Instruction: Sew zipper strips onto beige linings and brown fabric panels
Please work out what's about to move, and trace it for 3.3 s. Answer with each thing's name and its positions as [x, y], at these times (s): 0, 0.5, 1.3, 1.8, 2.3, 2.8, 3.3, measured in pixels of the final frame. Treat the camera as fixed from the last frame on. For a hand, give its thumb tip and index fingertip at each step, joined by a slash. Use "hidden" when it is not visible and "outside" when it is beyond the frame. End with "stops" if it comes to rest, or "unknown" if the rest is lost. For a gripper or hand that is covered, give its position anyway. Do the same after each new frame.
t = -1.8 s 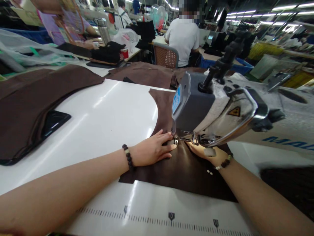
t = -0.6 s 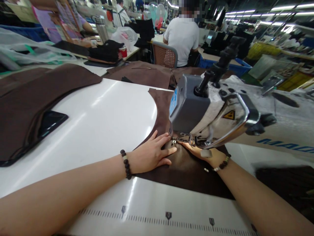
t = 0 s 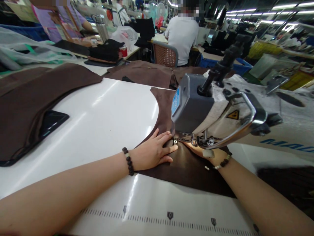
dark brown fabric panel: [184, 161] [188, 164] [192, 171] [192, 171] [191, 171] [192, 169] [192, 167]
left hand: [173, 160]/[178, 148] [167, 154]/[173, 145] [170, 159]/[168, 147] [180, 167]/[174, 145] [176, 168]/[174, 143] [177, 164]/[174, 142] [178, 162]/[176, 139]
right hand: [185, 144]/[181, 143] [186, 145]/[184, 148] [180, 160]/[187, 142] [180, 161]/[178, 144] [178, 160]/[178, 144] [177, 157]/[178, 142] [177, 155]/[178, 141]

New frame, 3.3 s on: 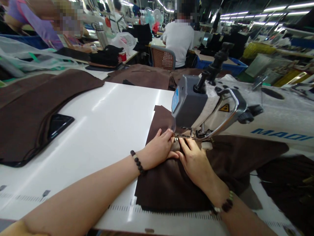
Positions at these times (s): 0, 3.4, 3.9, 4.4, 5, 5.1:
beige lining piece: hidden hidden hidden [203, 189] [208, 182] [206, 181]

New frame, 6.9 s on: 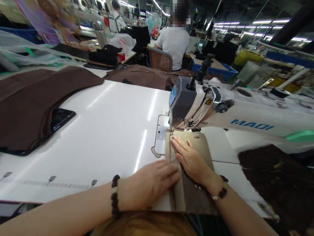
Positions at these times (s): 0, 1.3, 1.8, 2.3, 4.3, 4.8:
right hand: [177, 154]/[171, 141] [267, 188]/[254, 177] [293, 167]/[290, 157] [279, 169]/[281, 156] [285, 169]/[274, 165] [293, 177]/[281, 171]

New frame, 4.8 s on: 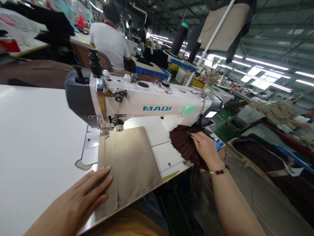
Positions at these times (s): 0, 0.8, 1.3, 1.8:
beige lining piece: [128, 167] [129, 164] [126, 168] [128, 180]
brown zipper strip: [192, 139] [104, 166] [105, 169] [109, 187]
left hand: [104, 192]/[115, 178] [95, 202]/[106, 196] [97, 205]/[102, 203] [103, 235]/outside
right hand: [193, 137]/[189, 136] [117, 188]/[101, 192] [110, 159]/[109, 160] [115, 169]/[107, 157]

